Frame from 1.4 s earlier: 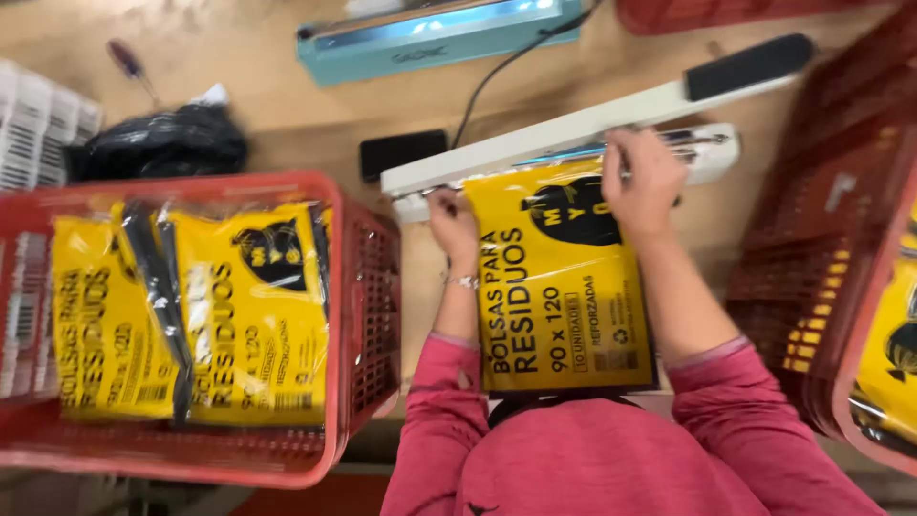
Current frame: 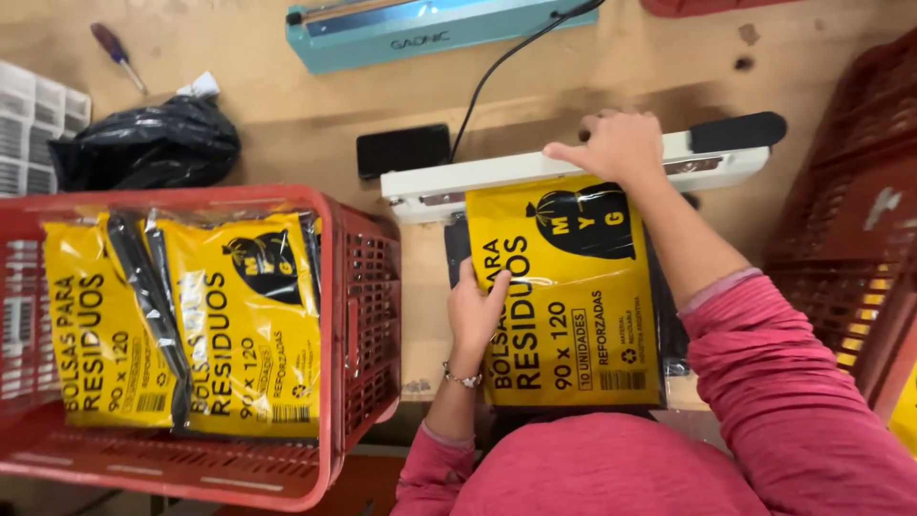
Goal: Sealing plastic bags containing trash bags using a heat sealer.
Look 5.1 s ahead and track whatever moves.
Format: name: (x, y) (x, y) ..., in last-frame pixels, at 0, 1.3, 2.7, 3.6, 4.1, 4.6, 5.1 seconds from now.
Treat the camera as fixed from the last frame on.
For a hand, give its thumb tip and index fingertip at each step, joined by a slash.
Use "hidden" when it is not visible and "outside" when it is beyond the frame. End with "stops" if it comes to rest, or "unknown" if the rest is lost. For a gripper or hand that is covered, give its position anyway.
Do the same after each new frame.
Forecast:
white heat sealer with black handle: (573, 168) (574, 164) (553, 152) stops
yellow pack of trash bags: (565, 294) (554, 291) (562, 267) (484, 177) (217, 328) stops
left hand: (505, 272)/(480, 260) (506, 271)/(487, 265) (487, 265)/(479, 260) (413, 413)/(429, 397) (414, 401)/(416, 390) (487, 354)/(497, 345) (502, 356)/(506, 345)
right hand: (544, 148)/(586, 141) (546, 148)/(594, 134) (604, 126)/(604, 116) (626, 234)/(589, 174) (354, 168)/(327, 54) (878, 201)/outside outside

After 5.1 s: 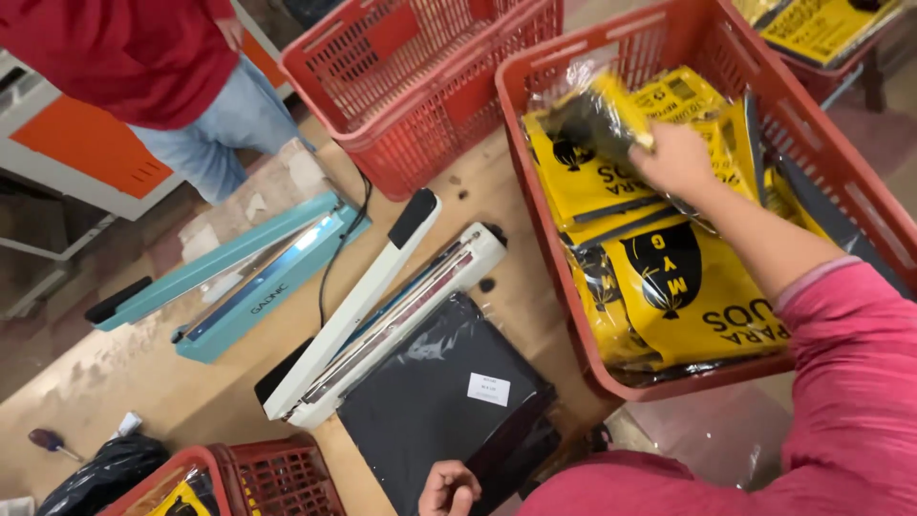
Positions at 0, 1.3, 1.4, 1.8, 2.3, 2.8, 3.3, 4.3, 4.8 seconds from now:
white heat sealer with black handle: (380, 315) (380, 315) (380, 315) (380, 315) (380, 315) (380, 315) (380, 315) (430, 326) (431, 329)
yellow pack of trash bags: (616, 129) (443, 439) (466, 442) (488, 442) (494, 424) (487, 410) (502, 416) (499, 417) (486, 421)
left hand: (465, 487)/(466, 475) (382, 468)/(381, 459) (391, 447)/(390, 438) (392, 408)/(398, 408) (393, 401)/(391, 401) (381, 387)/(378, 380) (386, 391)/(381, 407) (387, 399)/(381, 408) (403, 430)/(397, 434)
right hand: (641, 151)/(648, 145) (451, 366)/(452, 351) (467, 371)/(465, 355) (479, 328)/(475, 333) (481, 300)/(476, 298) (463, 285)/(456, 286) (388, 316)/(391, 314) (415, 301)/(434, 295) (409, 322)/(440, 303)

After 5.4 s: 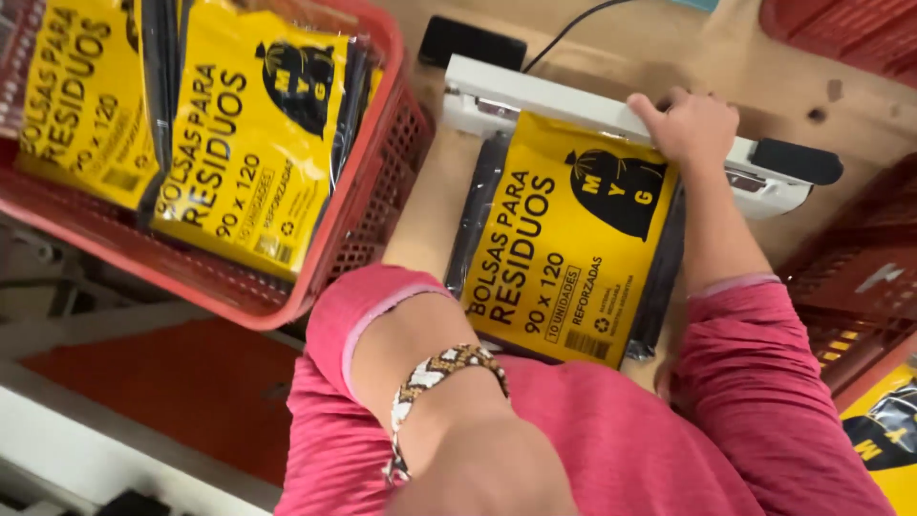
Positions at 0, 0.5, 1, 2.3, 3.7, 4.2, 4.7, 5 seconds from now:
white heat sealer with black handle: (623, 129) (606, 129) (595, 136) (642, 148) stops
yellow pack of trash bags: (566, 241) (566, 241) (566, 241) (605, 257) (214, 186) stops
left hand: (532, 296)/(522, 264) (454, 284)/(450, 268) (619, 288)/(607, 261) (558, 233)/(543, 211) unknown
right hand: (634, 98)/(669, 114) (627, 101)/(666, 116) (624, 114)/(656, 124) (690, 188)/(719, 180) outside outside outside unknown

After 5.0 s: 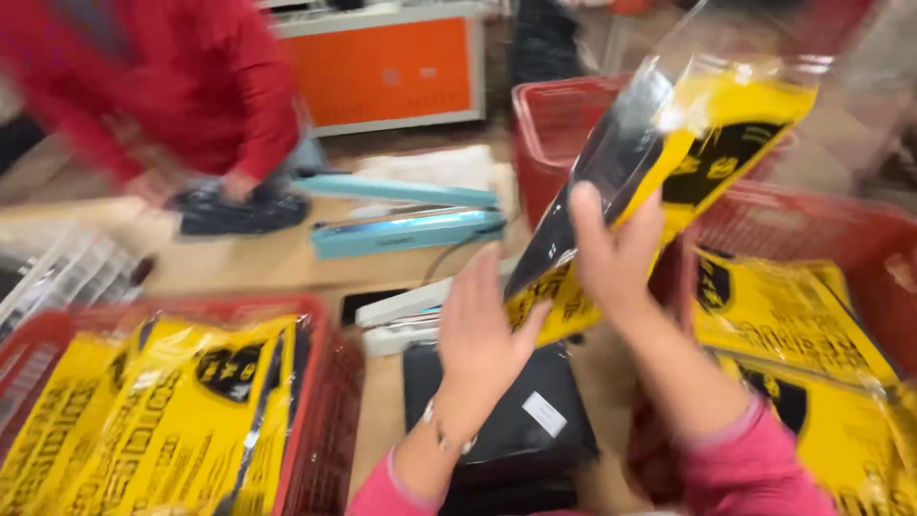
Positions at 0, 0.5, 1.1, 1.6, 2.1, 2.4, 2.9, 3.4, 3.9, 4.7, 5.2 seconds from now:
white heat sealer with black handle: (408, 315) (408, 315) (408, 315) (408, 315) (408, 315) (408, 315) (408, 315) (416, 316) (416, 346) (419, 341) (437, 348)
yellow pack of trash bags: (652, 193) (444, 419) (484, 467) (483, 452) (487, 448) (479, 444) (477, 435) (484, 453) (460, 423) (444, 414) (445, 415)
left hand: (536, 309)/(493, 256) (393, 416)/(387, 400) (421, 397)/(422, 398) (405, 387)/(406, 396) (419, 399)/(414, 402) (418, 392)/(412, 397) (413, 392)/(408, 396) (420, 391)/(414, 395) (438, 416)/(426, 425) (430, 416)/(416, 420) (428, 417)/(416, 421)
right hand: (576, 198)/(600, 167) (515, 347)/(524, 323) (535, 371)/(537, 379) (544, 371)/(542, 366) (543, 356)/(548, 355) (534, 350)/(532, 349) (521, 348)/(522, 347) (484, 332)/(504, 333) (491, 345)/(513, 333) (478, 339)/(502, 335) (479, 340)/(504, 335)

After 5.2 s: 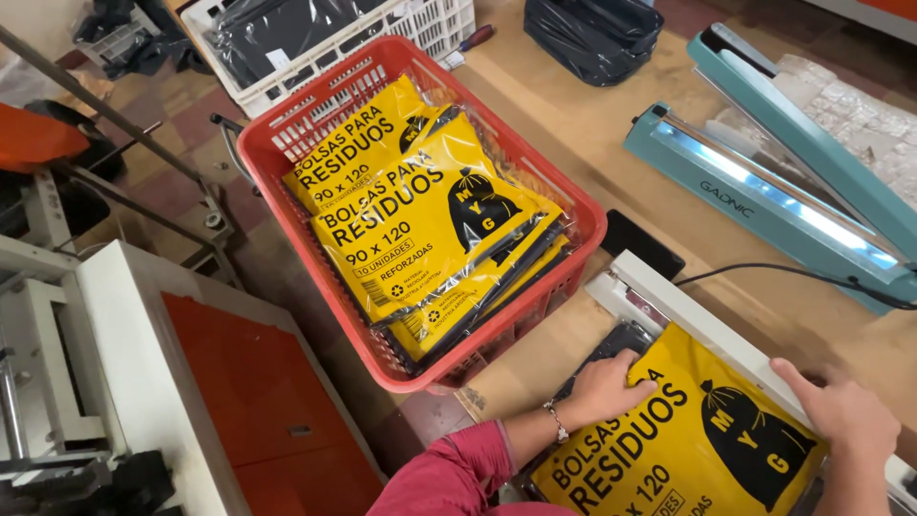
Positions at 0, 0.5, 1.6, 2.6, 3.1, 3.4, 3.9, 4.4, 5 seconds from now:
white heat sealer with black handle: (745, 358) (763, 372) (822, 442) stops
yellow pack of trash bags: (681, 434) (671, 467) (684, 512) (409, 148) hidden hidden hidden hidden (417, 200)
yellow pack of trash bags: outside outside outside outside outside outside outside outside (633, 490)
left hand: (649, 384)/(631, 366) (649, 393)/(626, 373) (634, 418)/(637, 401) (328, 441)/(334, 438) unknown
right hand: (777, 363)/(810, 384) (776, 368)/(815, 397) outside/(797, 512) (552, 103)/(562, 86) (890, 440)/outside outside outside outside (757, 493)/(772, 496)

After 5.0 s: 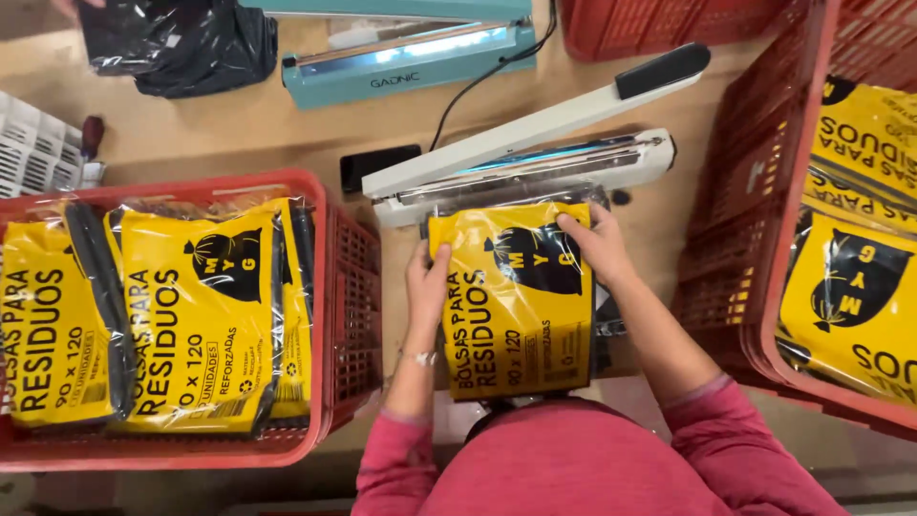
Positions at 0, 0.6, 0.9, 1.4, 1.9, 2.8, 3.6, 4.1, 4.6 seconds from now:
white heat sealer with black handle: (523, 155) (523, 155) (523, 155) (523, 155) (513, 157) (510, 181) stops
yellow pack of trash bags: (513, 298) (523, 302) (523, 297) (533, 284) (528, 287) (514, 284) (514, 281) (516, 284) (519, 290)
left hand: (447, 243)/(441, 238) (439, 207)/(442, 209) (439, 222)/(439, 222) (440, 209)/(443, 202) (431, 207)/(429, 212) (459, 251)/(442, 247) (465, 288)/(442, 284) (460, 313)/(445, 293) (466, 270)/(449, 268)
right hand: (554, 220)/(564, 212) (581, 205)/(582, 201) (581, 194)/(585, 193) (577, 168)/(580, 169) (502, 110)/(526, 109) (500, 174)/(535, 161) (500, 170)/(536, 164) (501, 173)/(537, 163) (503, 167)/(531, 157)

